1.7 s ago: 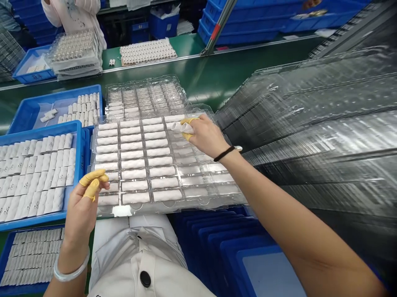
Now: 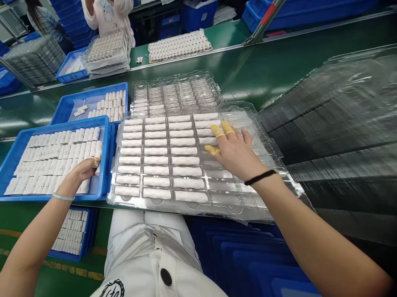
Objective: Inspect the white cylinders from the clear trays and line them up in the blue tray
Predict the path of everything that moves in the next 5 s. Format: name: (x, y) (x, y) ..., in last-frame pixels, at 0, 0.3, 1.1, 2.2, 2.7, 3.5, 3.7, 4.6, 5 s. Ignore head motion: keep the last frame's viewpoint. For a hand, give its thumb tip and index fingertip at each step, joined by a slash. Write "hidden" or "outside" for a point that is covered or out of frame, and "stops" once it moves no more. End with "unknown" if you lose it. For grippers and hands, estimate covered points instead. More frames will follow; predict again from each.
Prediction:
white cylinder: (96, 167) (92, 166) (154, 189) (151, 191) (150, 186) stops
white cylinder: (98, 150) (97, 150) (171, 189) (169, 192) (169, 186) (171, 185) (171, 185) (170, 184) (176, 188)
left hand: (103, 156)/(104, 160) (94, 160)/(95, 157) (152, 195)/(158, 178) (149, 196)/(155, 179) (153, 198)/(153, 180) (143, 177)/(150, 176) (142, 177)/(149, 176) (142, 179)/(148, 178) (140, 173)/(150, 170)
right hand: (206, 143)/(211, 127) (193, 161)/(189, 147) (163, 189)/(162, 178) (159, 191)/(157, 176) (157, 195)/(157, 181) (169, 173)/(164, 178) (169, 174)/(165, 178) (169, 174)/(166, 178) (170, 180)/(163, 182)

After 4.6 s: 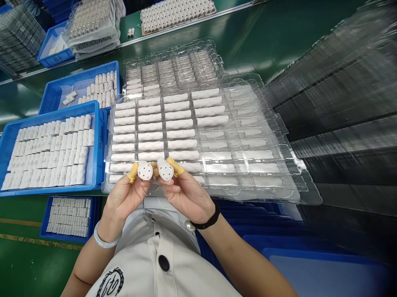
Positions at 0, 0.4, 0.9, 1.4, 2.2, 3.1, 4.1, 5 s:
white cylinder: (165, 169) (170, 174) (166, 175) (166, 175) (172, 179) (166, 177) (167, 177) (168, 172)
left hand: (137, 167)/(142, 164) (134, 160)/(144, 157) (133, 157)/(147, 151) (144, 181)/(145, 161) (137, 158)/(150, 159) (136, 157)/(148, 155) (149, 168)/(152, 164) (137, 157)/(150, 155)
right hand: (164, 159)/(161, 164) (164, 165)/(157, 168) (172, 151)/(153, 160) (175, 152)/(152, 159) (169, 162)/(161, 167) (169, 159)/(156, 159) (156, 167)/(156, 158) (173, 156)/(158, 152)

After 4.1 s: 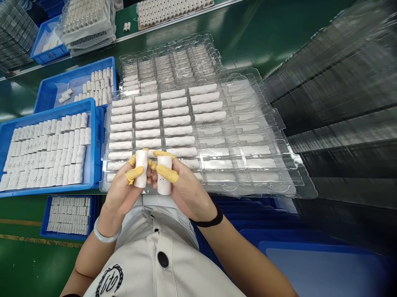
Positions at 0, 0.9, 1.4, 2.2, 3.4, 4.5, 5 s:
white cylinder: (141, 168) (139, 166) (141, 169) (138, 169) (168, 159) (204, 128) (211, 128)
white cylinder: (164, 174) (166, 169) (171, 170) (171, 175) (185, 159) (206, 138) (213, 139)
left hand: (146, 166)/(149, 161) (134, 155)/(147, 153) (137, 156)/(148, 158) (133, 153)/(148, 153) (143, 159)/(142, 148) (86, 138)/(86, 136) unknown
right hand: (153, 165)/(153, 156) (170, 153)/(155, 149) (171, 149)/(153, 156) (166, 155)/(158, 166) (167, 158)/(169, 148) (212, 137)/(207, 122) (222, 136)/(219, 121)

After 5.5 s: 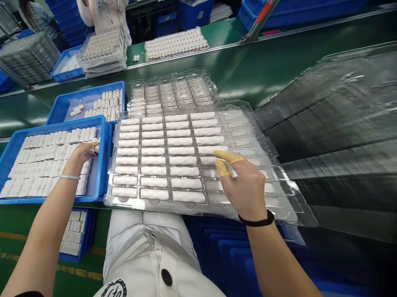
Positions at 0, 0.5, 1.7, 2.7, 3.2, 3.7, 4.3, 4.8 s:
white cylinder: (94, 143) (93, 140) (70, 211) hidden hidden (76, 226) (102, 201) (106, 203)
white cylinder: hidden hidden hidden hidden (117, 179) (87, 217) (105, 189) (121, 207)
large blue tray of white cylinders: (50, 162) (50, 162) (48, 167) (32, 170) (39, 171) (50, 170) (56, 165) (56, 165)
right hand: (219, 163)/(212, 155) (164, 176)/(156, 170) (97, 154)/(106, 141) (82, 165)/(86, 167) (83, 171)/(84, 166) (88, 166)/(94, 163) (96, 203)/(97, 189) (121, 211)/(116, 200)

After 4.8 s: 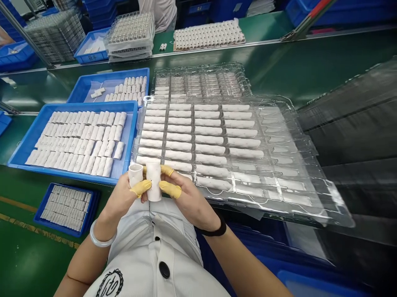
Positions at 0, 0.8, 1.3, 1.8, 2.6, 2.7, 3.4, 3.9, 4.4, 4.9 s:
white cylinder: (136, 176) (163, 172) (167, 169) (165, 169) (166, 165) (165, 165) (166, 167) (165, 166) (167, 167) (174, 165)
white cylinder: (154, 180) (181, 173) (184, 171) (193, 169) (188, 168) (188, 167) (197, 171) (193, 172) (196, 170) (197, 170)
left hand: (155, 180)/(151, 186) (161, 180)/(168, 163) (164, 176)/(171, 158) (156, 156)/(165, 156) (152, 161)/(162, 157) (153, 161)/(163, 157) (163, 148)/(178, 161) (164, 147)/(179, 150) (174, 152)/(176, 150) (188, 171)/(176, 149)
right hand: (155, 183)/(147, 174) (172, 173)/(171, 161) (176, 170)/(175, 158) (190, 156)/(186, 164) (185, 159)/(185, 162) (185, 159)/(185, 162) (208, 149)/(183, 157) (200, 156)/(183, 154) (199, 156)/(184, 159) (200, 156)/(187, 157)

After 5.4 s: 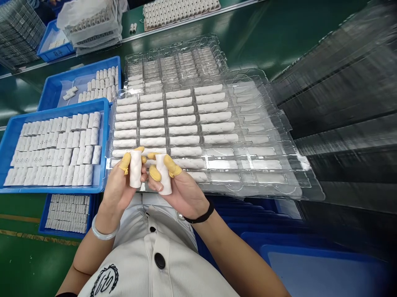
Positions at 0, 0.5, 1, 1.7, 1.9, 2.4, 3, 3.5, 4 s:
white cylinder: (164, 174) (158, 170) (158, 168) (162, 172) (162, 171) (164, 170) (167, 173) (163, 171) (168, 171)
left hand: (130, 150)/(144, 150) (128, 150)/(142, 159) (124, 148)/(142, 151) (129, 153)/(147, 159) (130, 151)/(147, 157) (141, 154)/(152, 155) (139, 154)/(151, 165) (132, 150)/(148, 160) (134, 152)/(152, 158)
right hand: (163, 153)/(149, 160) (167, 150)/(147, 149) (163, 153)/(147, 154) (171, 147)/(149, 151) (169, 149)/(147, 150) (169, 154)/(155, 153) (167, 154)/(157, 163) (173, 146)/(153, 150) (171, 155)/(160, 159)

